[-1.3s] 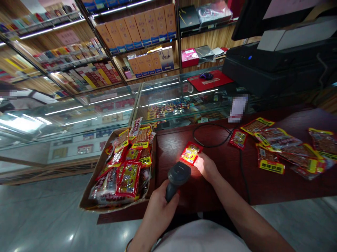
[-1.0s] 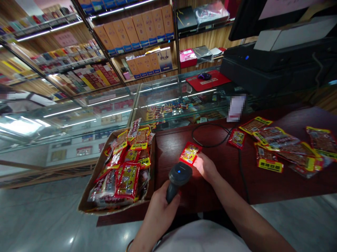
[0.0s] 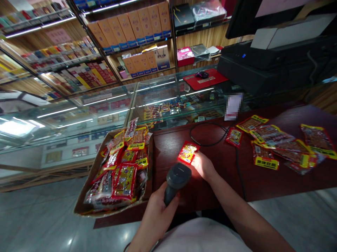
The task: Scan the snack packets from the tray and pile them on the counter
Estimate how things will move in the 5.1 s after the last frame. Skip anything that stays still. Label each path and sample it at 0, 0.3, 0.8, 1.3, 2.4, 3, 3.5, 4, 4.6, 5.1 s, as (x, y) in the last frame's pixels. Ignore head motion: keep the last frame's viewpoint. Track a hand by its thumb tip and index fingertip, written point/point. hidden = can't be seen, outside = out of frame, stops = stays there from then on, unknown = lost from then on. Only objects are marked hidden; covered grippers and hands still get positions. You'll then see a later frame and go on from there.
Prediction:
handheld barcode scanner: (177, 179) (175, 179) (179, 173) (172, 183) (173, 181) (177, 177) (180, 174) (180, 173) (173, 176) (165, 186)
small red snack packet: (188, 153) (188, 153) (188, 153) (189, 154) (190, 153) (189, 154) (190, 153) (191, 153) (193, 153) (130, 164)
left hand: (176, 196)/(177, 195) (173, 196)/(174, 196) (178, 188)/(180, 186) (170, 203)/(172, 200) (171, 199)/(171, 200) (175, 195)/(175, 195) (179, 190)/(179, 191) (180, 187)/(180, 188) (178, 193)/(176, 190) (172, 192)/(172, 192)
right hand: (192, 151)/(189, 150) (192, 152)/(189, 150) (192, 152)/(189, 151) (192, 153)/(190, 154) (192, 151)/(190, 150) (194, 154)/(193, 159) (194, 155)/(194, 161) unknown

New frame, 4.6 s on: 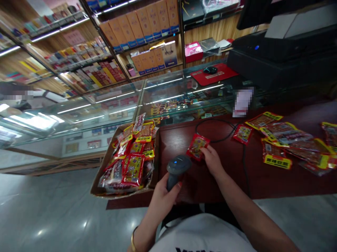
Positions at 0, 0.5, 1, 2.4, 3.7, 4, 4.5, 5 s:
handheld barcode scanner: (177, 168) (170, 177) (171, 189) (173, 167) (170, 167) (175, 165) (180, 166) (178, 166)
small red snack packet: (197, 147) (137, 154) (134, 165) hidden hidden hidden hidden hidden
long clear snack packet: (291, 135) (291, 135) (291, 135) (291, 135) (197, 142) (198, 143) (214, 139) (212, 143)
left hand: (181, 183)/(180, 181) (175, 182)/(176, 183) (177, 182)/(176, 187) (180, 177)/(177, 174) (178, 178)/(175, 181) (183, 179)/(177, 180) (188, 179)/(183, 180) (187, 179)/(181, 181)
right hand: (199, 147)/(198, 148) (142, 152)/(134, 139) (140, 165)/(133, 157) (275, 134)/(292, 123) (202, 149)/(205, 136) (206, 144)/(204, 138) (205, 149)/(203, 141) (204, 147)/(205, 145)

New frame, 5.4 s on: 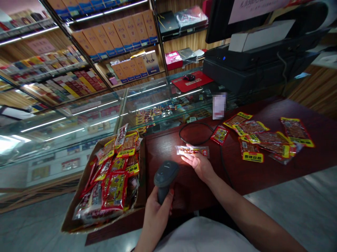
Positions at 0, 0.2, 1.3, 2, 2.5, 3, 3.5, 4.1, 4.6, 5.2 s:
handheld barcode scanner: (165, 177) (167, 176) (158, 183) (162, 175) (163, 175) (173, 181) (171, 178) (163, 181) (163, 181) (162, 176)
small red snack packet: (220, 134) (220, 134) (220, 134) (219, 135) (198, 140) (188, 149) (185, 150) (129, 146) hidden hidden
long clear snack packet: (193, 150) (194, 151) (112, 168) stops
left hand: (175, 190)/(170, 192) (174, 189)/(171, 189) (165, 189)/(166, 186) (168, 184)/(167, 181) (170, 185)/(169, 186) (178, 197)/(175, 197) (177, 194)/(175, 193) (168, 193)/(170, 189) (168, 193)/(170, 190) (169, 186)/(168, 183)
right hand: (193, 153)/(189, 147) (193, 153)/(189, 148) (112, 166)/(112, 153) (226, 136)/(223, 132) (200, 141)/(202, 129) (190, 146)/(188, 138) (188, 149)/(188, 141) (126, 143)/(121, 138) (123, 153)/(123, 144) (238, 130)/(243, 122)

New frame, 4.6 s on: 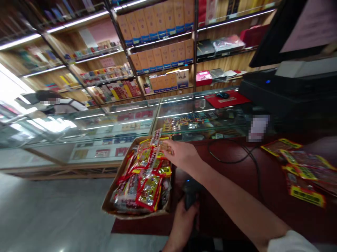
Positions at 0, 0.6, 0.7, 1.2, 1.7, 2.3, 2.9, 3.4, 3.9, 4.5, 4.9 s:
handheld barcode scanner: (191, 189) (190, 183) (191, 182) (190, 185) (191, 185) (196, 185) (196, 185) (185, 186) (185, 189) (183, 183) (183, 184)
yellow-edged snack packet: (303, 158) (303, 158) (299, 156) (226, 164) (219, 172) (215, 168) (215, 167) (189, 146) (144, 153) hidden hidden
left hand: (197, 202)/(196, 200) (200, 195)/(194, 193) (201, 196)/(194, 193) (199, 196)/(195, 194) (200, 197)/(195, 194) (204, 202)/(198, 203) (204, 201)/(198, 199) (190, 201)/(190, 197) (189, 200)/(188, 198) (193, 194)/(188, 193) (192, 195)/(188, 194)
right hand: (163, 151)/(163, 143) (279, 155)/(286, 148) (284, 155)/(285, 150) (242, 158)/(233, 158) (229, 173)/(226, 172) (223, 171)/(220, 162) (224, 171)/(220, 162) (197, 148)/(199, 141) (153, 146)/(152, 140) (275, 153)/(284, 141) (277, 151)/(273, 150)

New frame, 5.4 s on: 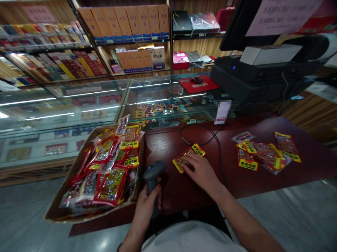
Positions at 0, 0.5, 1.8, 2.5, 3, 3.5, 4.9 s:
yellow-edged snack packet: (188, 158) (187, 156) (159, 137) (106, 136) stops
small clear snack packet: (243, 137) (243, 137) (243, 137) (243, 137) (243, 137) (235, 131) (182, 149)
left hand: (160, 184)/(160, 182) (162, 186)/(160, 183) (161, 192)/(162, 188) (159, 190)/(159, 186) (163, 185)/(160, 184) (160, 185)/(159, 183) (165, 183)/(162, 182)
right hand: (184, 165)/(182, 158) (191, 161)/(188, 152) (158, 138)/(154, 132) (148, 143)/(145, 141) (246, 135)/(256, 131) (233, 131)/(235, 126) (189, 150)/(186, 147)

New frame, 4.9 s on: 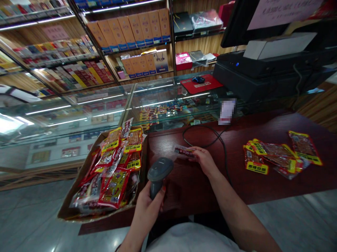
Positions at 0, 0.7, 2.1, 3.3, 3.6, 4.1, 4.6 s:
handheld barcode scanner: (159, 173) (157, 187) (158, 176) (165, 173) (166, 173) (163, 176) (160, 180)
small clear snack packet: (185, 152) (95, 172) (95, 186) stops
yellow-edged snack packet: (277, 152) hidden (277, 155) (197, 156) (196, 159) (196, 162) (172, 166)
left hand: (166, 186)/(164, 186) (163, 193)/(164, 192) (164, 186)/(164, 183) (173, 188)/(169, 190) (173, 189)/(169, 190) (168, 194)/(165, 192) (164, 192)/(165, 187)
right hand: (192, 152)/(189, 150) (103, 178)/(86, 183) (268, 148)/(266, 144) (195, 156)/(197, 156) (193, 160)/(196, 162) (193, 162)/(196, 164) (176, 161)/(172, 157)

